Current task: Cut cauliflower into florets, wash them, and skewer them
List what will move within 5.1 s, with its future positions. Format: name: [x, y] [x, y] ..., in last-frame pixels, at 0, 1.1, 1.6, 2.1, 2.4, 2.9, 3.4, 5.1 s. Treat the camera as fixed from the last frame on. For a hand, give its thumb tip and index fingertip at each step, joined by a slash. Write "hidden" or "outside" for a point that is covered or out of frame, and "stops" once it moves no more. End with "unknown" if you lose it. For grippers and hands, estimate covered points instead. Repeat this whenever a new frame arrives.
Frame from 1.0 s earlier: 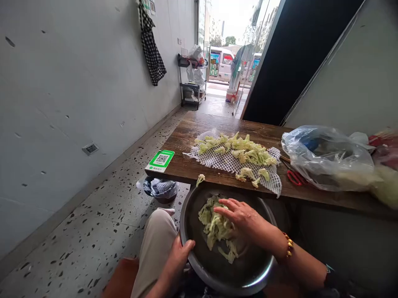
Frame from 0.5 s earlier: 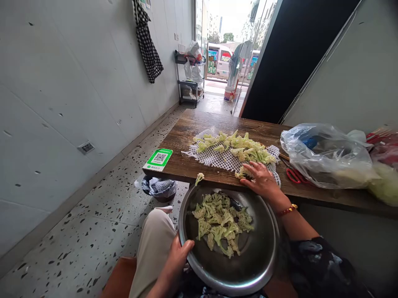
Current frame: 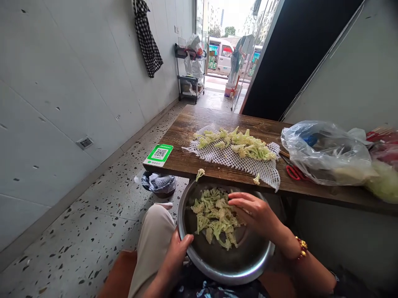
large steel bowl: hidden [219, 227] [216, 219] [213, 212] [215, 215] [221, 221] [216, 214] [224, 222]
handful of cauliflower florets: [205, 139] [205, 139] [205, 139] [205, 142] [206, 146] [220, 176] hidden hidden
right hand: [237, 205]/[230, 203] [203, 198]/[199, 199] [199, 151]/[197, 132] [203, 147]/[203, 143] [206, 154]/[204, 148] [222, 182]/[217, 176] [211, 150]/[207, 142] [236, 160]/[232, 143]

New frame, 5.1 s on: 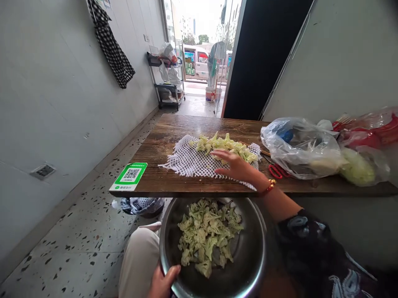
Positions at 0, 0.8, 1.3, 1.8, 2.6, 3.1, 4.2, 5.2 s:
large steel bowl: [213, 245] [220, 250] [218, 249] [216, 249] [215, 254] [213, 255] [210, 255] [212, 249]
handful of cauliflower florets: [248, 155] [238, 152] [241, 144] [201, 215] hidden hidden hidden hidden
left hand: [180, 264]/[178, 255] [186, 271]/[185, 259] unknown
right hand: [216, 174]/[209, 156] [232, 160]/[232, 146] [239, 149]/[240, 140] [204, 230]/[189, 207] [246, 159]/[245, 159] [237, 168]/[237, 161] [215, 164]/[217, 154] [219, 169]/[216, 159]

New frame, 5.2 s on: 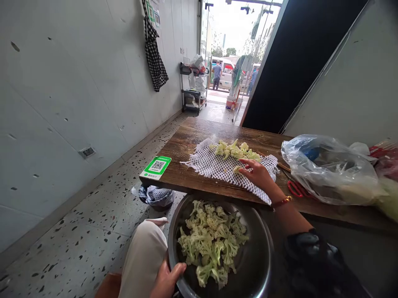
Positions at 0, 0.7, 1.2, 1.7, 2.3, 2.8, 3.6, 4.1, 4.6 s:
large steel bowl: [220, 248] [218, 244] [217, 242] [220, 245] [220, 241] [220, 241] [212, 236] [214, 239] [221, 241]
small cauliflower floret: hidden [243, 148] [244, 149] [230, 194] hidden hidden hidden hidden hidden
handful of cauliflower florets: [224, 149] [224, 149] [224, 149] [224, 149] [224, 149] [224, 149] [217, 149] [233, 151] [209, 222]
right hand: [237, 172]/[235, 162] [237, 163]/[240, 151] [241, 157]/[244, 153] [234, 196]/[228, 180] [239, 162]/[239, 153] [242, 160]/[243, 152] [211, 155]/[210, 148] [234, 145]/[234, 144] [216, 220]/[202, 201]

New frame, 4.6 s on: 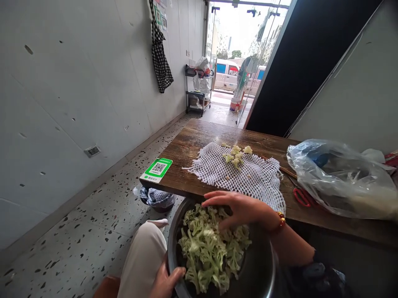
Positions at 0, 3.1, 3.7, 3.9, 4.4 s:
large steel bowl: [221, 251] [215, 237] [214, 247] [211, 240] [207, 242]
small cauliflower floret: [248, 150] [240, 137] hidden hidden hidden
tiny cauliflower piece: hidden [223, 145] [223, 145] [223, 144] [230, 138]
left hand: [186, 263]/[182, 246] [180, 246]/[176, 233] [178, 259]/[175, 241] [176, 257]/[174, 241] [173, 253]/[172, 237]
right hand: [217, 230]/[202, 208] [240, 137]/[241, 136] [220, 165]/[217, 161] [225, 146]/[224, 142] [228, 138]/[230, 139]

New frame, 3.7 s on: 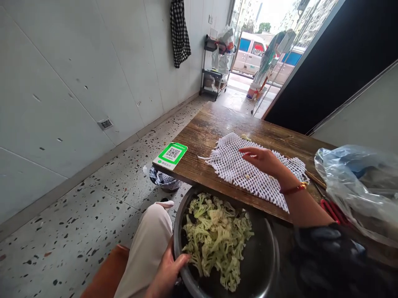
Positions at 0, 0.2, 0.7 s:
large steel bowl: [225, 245] [222, 237] [218, 238]
tiny cauliflower piece: [246, 137] [244, 135] [254, 129]
left hand: [189, 252]/[184, 230] [186, 249]/[183, 229] [184, 245]/[182, 225]
right hand: [242, 159]/[238, 154] [246, 137]/[245, 133] [252, 129]/[253, 130]

